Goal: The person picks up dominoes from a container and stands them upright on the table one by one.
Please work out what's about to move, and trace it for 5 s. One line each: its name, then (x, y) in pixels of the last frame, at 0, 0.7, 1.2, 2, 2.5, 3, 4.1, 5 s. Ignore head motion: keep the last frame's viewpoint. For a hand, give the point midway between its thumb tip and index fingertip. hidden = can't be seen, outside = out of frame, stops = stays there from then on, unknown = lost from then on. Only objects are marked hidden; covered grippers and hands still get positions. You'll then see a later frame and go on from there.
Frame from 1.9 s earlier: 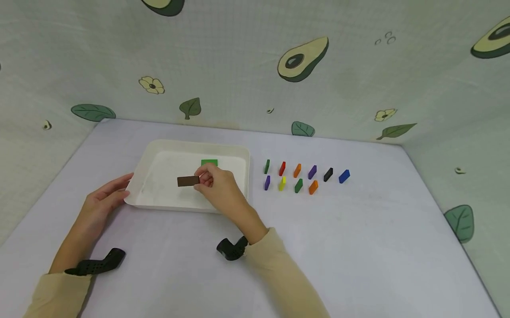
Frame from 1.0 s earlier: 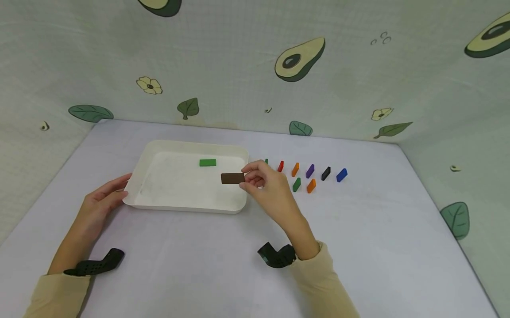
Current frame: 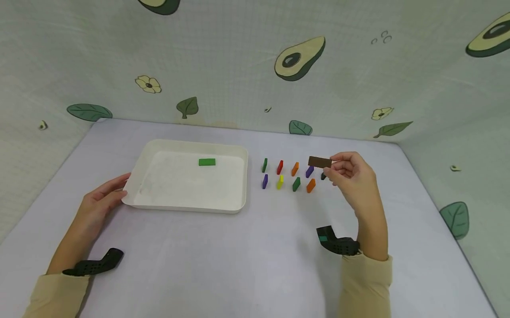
brown domino: (320, 163) (341, 175) (334, 186) (329, 187) (328, 187) (328, 188) hidden (328, 188)
right hand: (332, 164) (353, 175) (344, 185) (336, 186) (335, 185) (335, 185) (304, 170) (221, 156)

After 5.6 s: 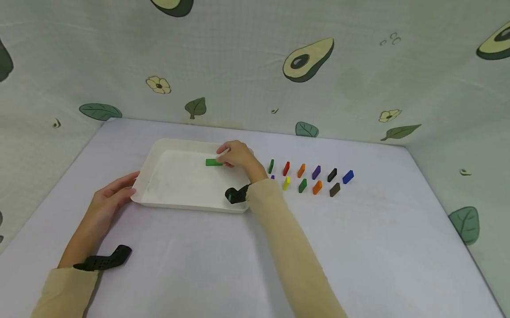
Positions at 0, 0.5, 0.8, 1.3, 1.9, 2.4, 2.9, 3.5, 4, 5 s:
light green domino: (214, 163) (214, 162) (214, 162) (213, 162) (211, 154) (216, 154) (237, 166) (270, 170) (310, 172) (357, 174)
right hand: (216, 157) (220, 162) (220, 164) (220, 165) (217, 157) (223, 158) (240, 166) (277, 172) (321, 173) (367, 173)

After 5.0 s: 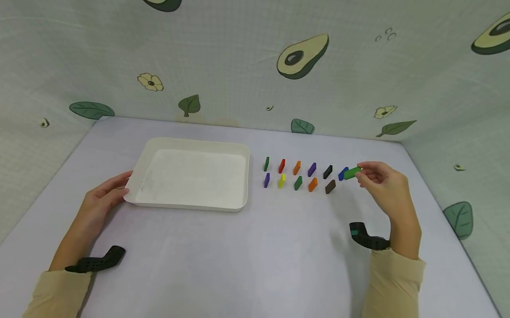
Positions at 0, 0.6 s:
light green domino: (352, 172) (348, 186)
right hand: (362, 170) (357, 182)

